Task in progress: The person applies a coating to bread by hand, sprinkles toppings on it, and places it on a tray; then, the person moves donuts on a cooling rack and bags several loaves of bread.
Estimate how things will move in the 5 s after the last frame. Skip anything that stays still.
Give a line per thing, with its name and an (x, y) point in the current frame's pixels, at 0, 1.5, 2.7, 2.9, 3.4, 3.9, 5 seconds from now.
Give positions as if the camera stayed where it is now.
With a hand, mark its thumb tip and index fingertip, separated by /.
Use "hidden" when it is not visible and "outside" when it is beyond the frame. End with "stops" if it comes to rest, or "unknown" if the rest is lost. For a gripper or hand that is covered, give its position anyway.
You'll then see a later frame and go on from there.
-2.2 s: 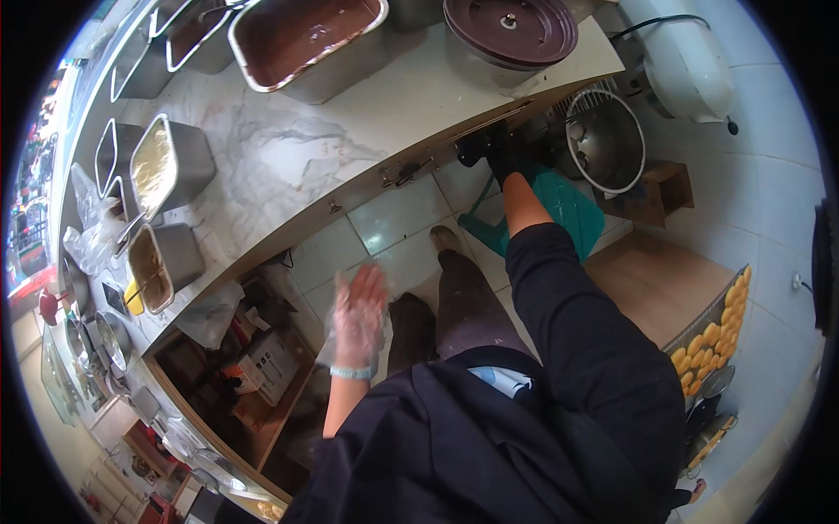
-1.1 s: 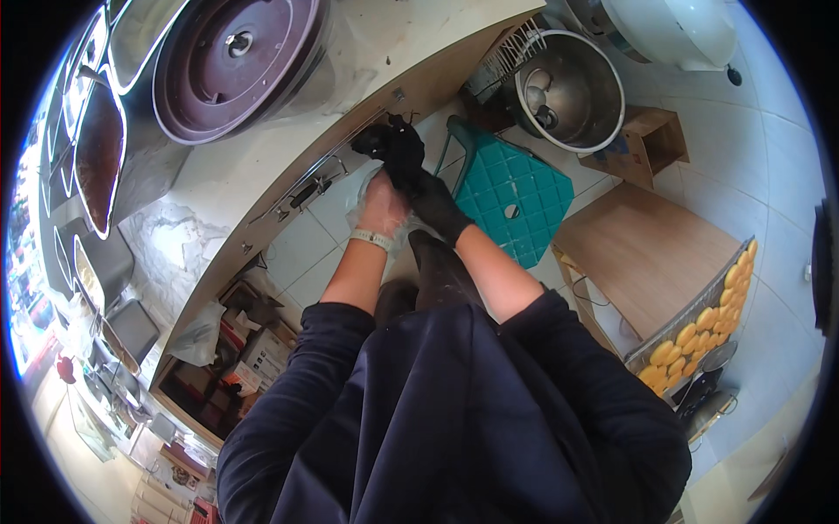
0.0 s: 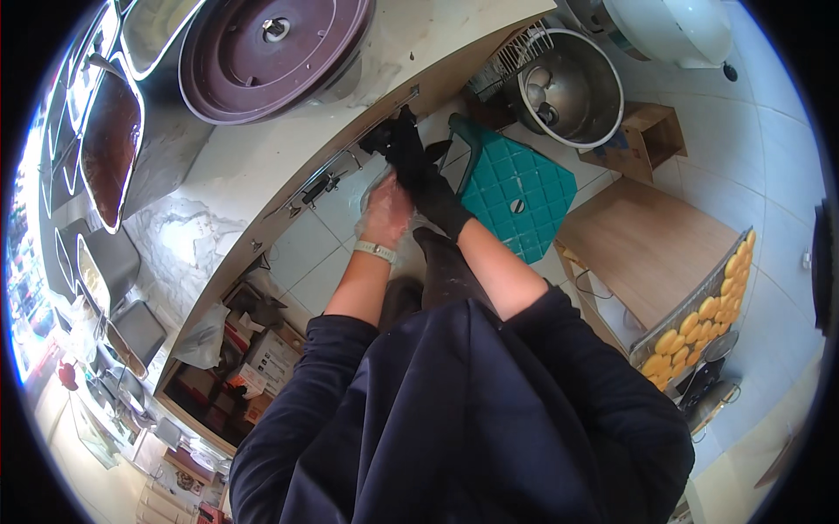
black glove: (402, 141) (417, 121) stops
golden donut: hidden (712, 381) (715, 329) (723, 338) stops
golden donut: hidden (704, 348) (704, 348) (704, 348) (715, 343) (722, 351) (722, 351)
golden donut: hidden (708, 335) (708, 335) (708, 335) (708, 335) (708, 335) (716, 317)
golden donut: hidden (709, 312) (709, 312) (709, 312) (709, 312) (709, 309) (718, 273)
clear plastic glove: (385, 212) (462, 329) (651, 265) (655, 258) (661, 282) (701, 299) (702, 270)
left hand: (396, 165)/(412, 151) (499, 336)/(510, 304) (690, 251)/(678, 208) (692, 244)/(678, 205) (693, 264)/(685, 238) (698, 313)/(719, 295) (704, 283)/(728, 255)
right hand: (409, 174)/(409, 160) (442, 401)/(447, 390) (703, 321)/(711, 320) (707, 335)/(716, 330) (706, 334)/(720, 334) (708, 325)/(724, 322) (705, 312)/(719, 312)

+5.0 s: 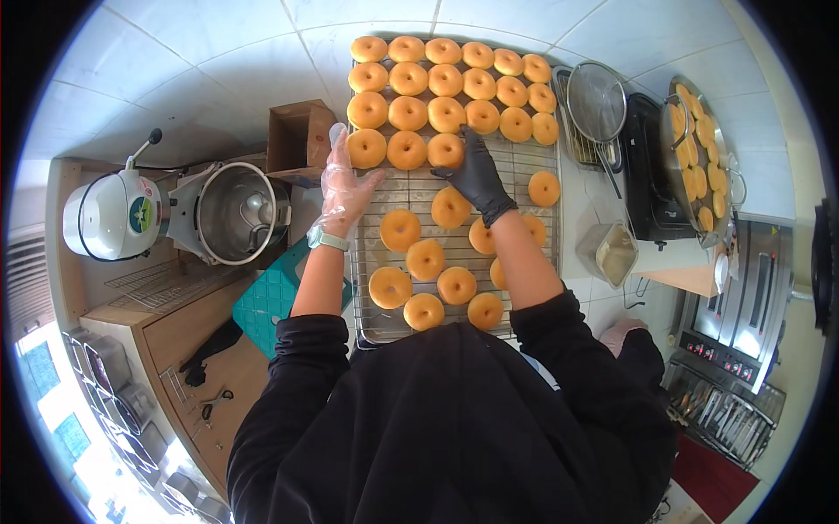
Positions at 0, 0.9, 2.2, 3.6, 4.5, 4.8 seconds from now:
golden donut: (544, 189) (536, 183) (517, 160) stops
golden donut: (534, 231) (534, 231) (534, 231) (441, 189) stops
golden donut: (499, 272) (499, 272) (499, 272) (499, 272) (482, 190) (480, 191)
clear plastic glove: (343, 187) (335, 197) (346, 245) (314, 270) (304, 324) (287, 341)
left hand: (381, 171)/(344, 128) (380, 178)/(341, 131) (373, 236)/(382, 189) (345, 233)/(310, 202) (325, 285)/(289, 259) (305, 302)/(266, 279)
right hand: (442, 164)/(460, 130) (518, 181)/(546, 151) (498, 198)/(513, 162) (430, 202)/(452, 161) (467, 205)/(493, 164) (531, 282)/(550, 238)

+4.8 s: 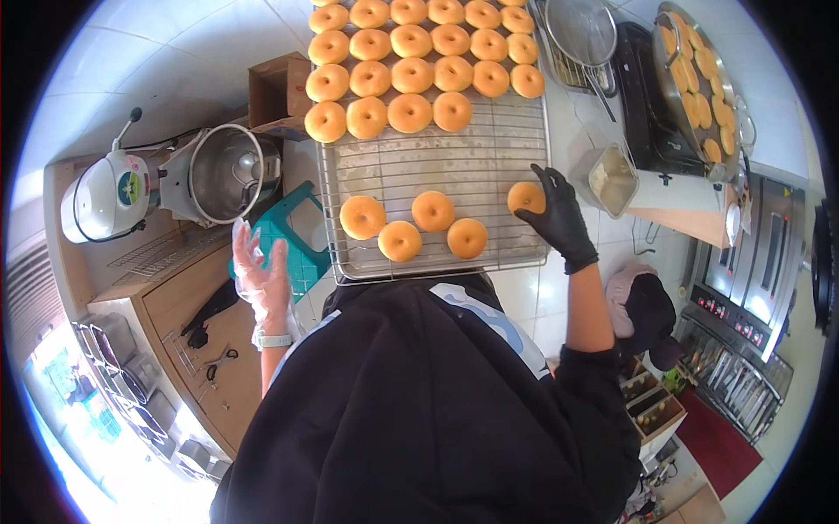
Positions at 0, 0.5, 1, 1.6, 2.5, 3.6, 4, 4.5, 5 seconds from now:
golden donut: (433, 211) (433, 211) (429, 212) (487, 163) (529, 115) stops
golden donut: (526, 199) (504, 143) (491, 113) stops
golden donut: (362, 216) (362, 216) (362, 216) (362, 216) (345, 191) (334, 163) stops
golden donut: (399, 241) (399, 241) (399, 241) (399, 241) (399, 241) (423, 168) (421, 149) stops
golden donut: (467, 237) (467, 237) (467, 237) (467, 237) (464, 240) (379, 156) stops
clear plastic glove: (265, 282) (281, 276) (323, 250) (328, 242) (317, 222) (322, 205) (334, 194) (327, 200) (342, 234)
left hand: (280, 241)/(242, 222) (295, 227)/(257, 211) (354, 232)/(339, 182) (358, 232)/(363, 185) (346, 208)/(341, 164) (363, 184)/(311, 146) (381, 175)/(327, 131) (369, 169)/(310, 139) (353, 174)/(290, 188)
right hand: (520, 209)/(537, 162) (494, 160)/(516, 126) (437, 222)/(416, 187) (473, 184)/(496, 133) (465, 255)/(455, 205) (420, 190)/(427, 140) (429, 167)/(451, 127) (532, 191)/(544, 170) (624, 225)/(624, 216)

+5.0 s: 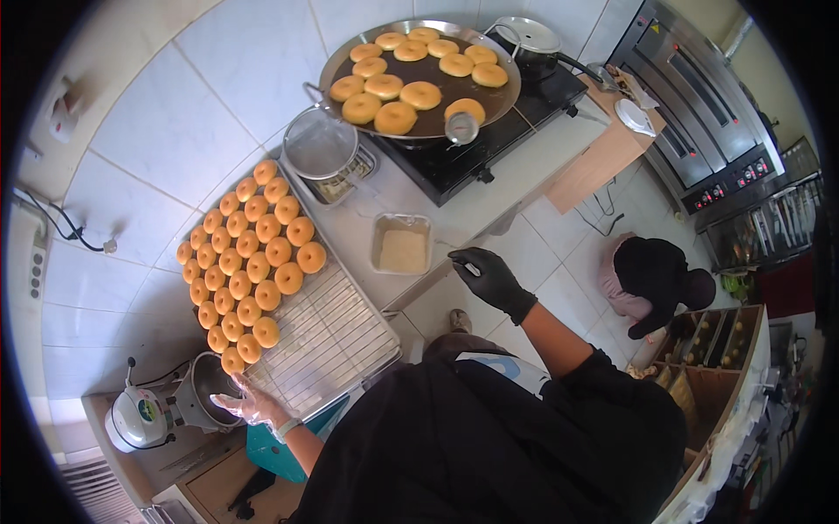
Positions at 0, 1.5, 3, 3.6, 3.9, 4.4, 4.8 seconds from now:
clear plastic glove: (256, 405) (520, 356) (649, 185) (680, 140) (693, 131) (717, 158) (740, 192)
left hand: (236, 367)/(214, 387) (548, 318)/(552, 323) (658, 166)/(657, 177) (683, 124)/(686, 139) (692, 115)/(702, 130) (725, 151)/(727, 167) (751, 189)/(748, 202)
right hand: (458, 264)/(454, 255) (603, 391)/(609, 379) (683, 223)/(680, 219) (699, 203)/(696, 201) (708, 164)/(705, 163) (725, 169)/(723, 169) (750, 219)/(749, 220)

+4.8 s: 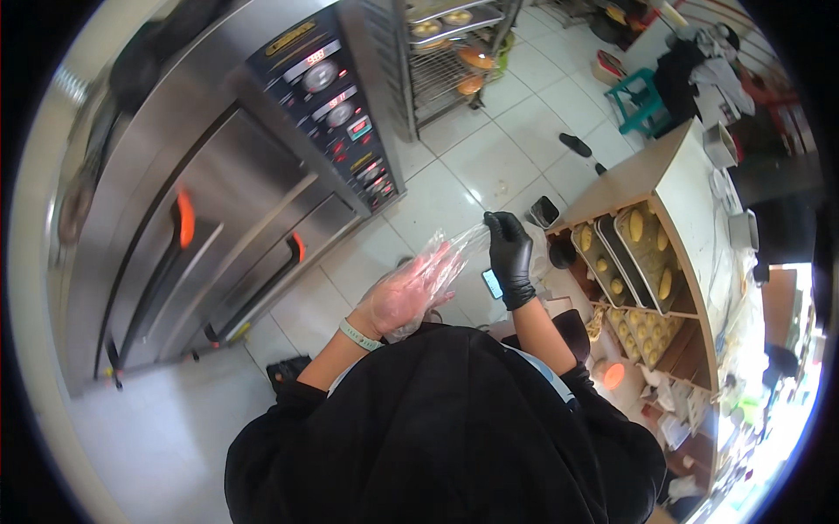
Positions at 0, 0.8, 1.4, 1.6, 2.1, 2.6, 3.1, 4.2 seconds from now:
clear plastic glove: (422, 282) (543, 156) (556, 188) (540, 201) (540, 209) (544, 196) (541, 192) hidden
bagged golden bread loaf: (477, 59) (477, 59) (477, 59) (477, 59) (477, 59) (450, 63) (465, 65) (462, 58)
left hand: (418, 249)/(447, 242) (486, 103)/(501, 110) (462, 175)/(442, 171) (457, 175)/(433, 174) (463, 80)/(460, 77) (436, 48)/(431, 51) (448, 43)/(444, 42) (435, 39)/(433, 36)
right hand: (487, 217)/(485, 214) (567, 159)/(570, 152) (587, 191)/(581, 192) (568, 205)/(568, 208) (563, 215)/(568, 217) (567, 202)/(570, 203) (562, 196)/(564, 198) unknown

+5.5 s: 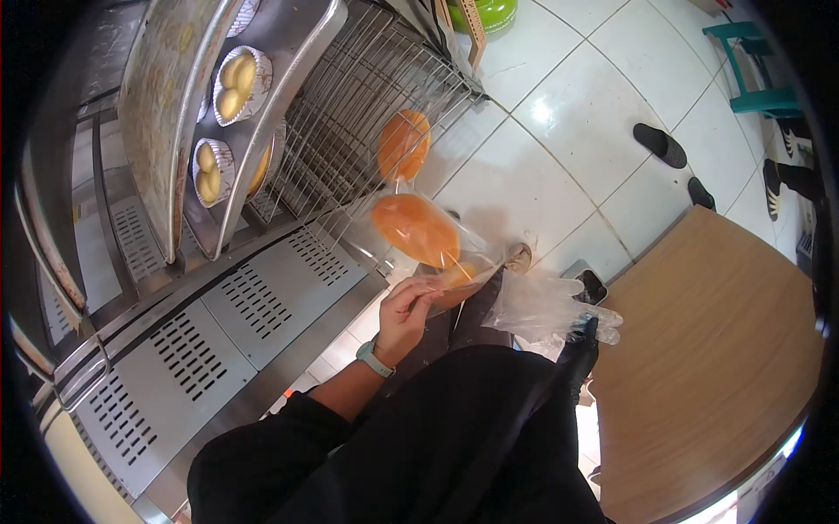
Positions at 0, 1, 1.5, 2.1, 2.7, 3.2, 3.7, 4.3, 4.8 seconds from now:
clear plastic glove: hidden hidden hidden hidden (586, 376) (555, 493) outside (372, 518) outside
bagged golden bread loaf: (416, 229) (493, 145) (470, 142) (470, 137) (568, 317) (604, 474) (476, 523) outside outside
bagged golden bread loaf: (404, 145) (404, 145) (402, 146) (406, 156) (552, 307) outside hidden hidden hidden
bagged brown bread loaf: (452, 284) (480, 133) hidden hidden hidden hidden hidden hidden hidden
left hand: (434, 290)/(440, 286) (481, 154)/(475, 150) (450, 132)/(443, 130) (454, 155)/(447, 151) (503, 307)/(509, 298) (582, 486)/(588, 477) outside outside outside

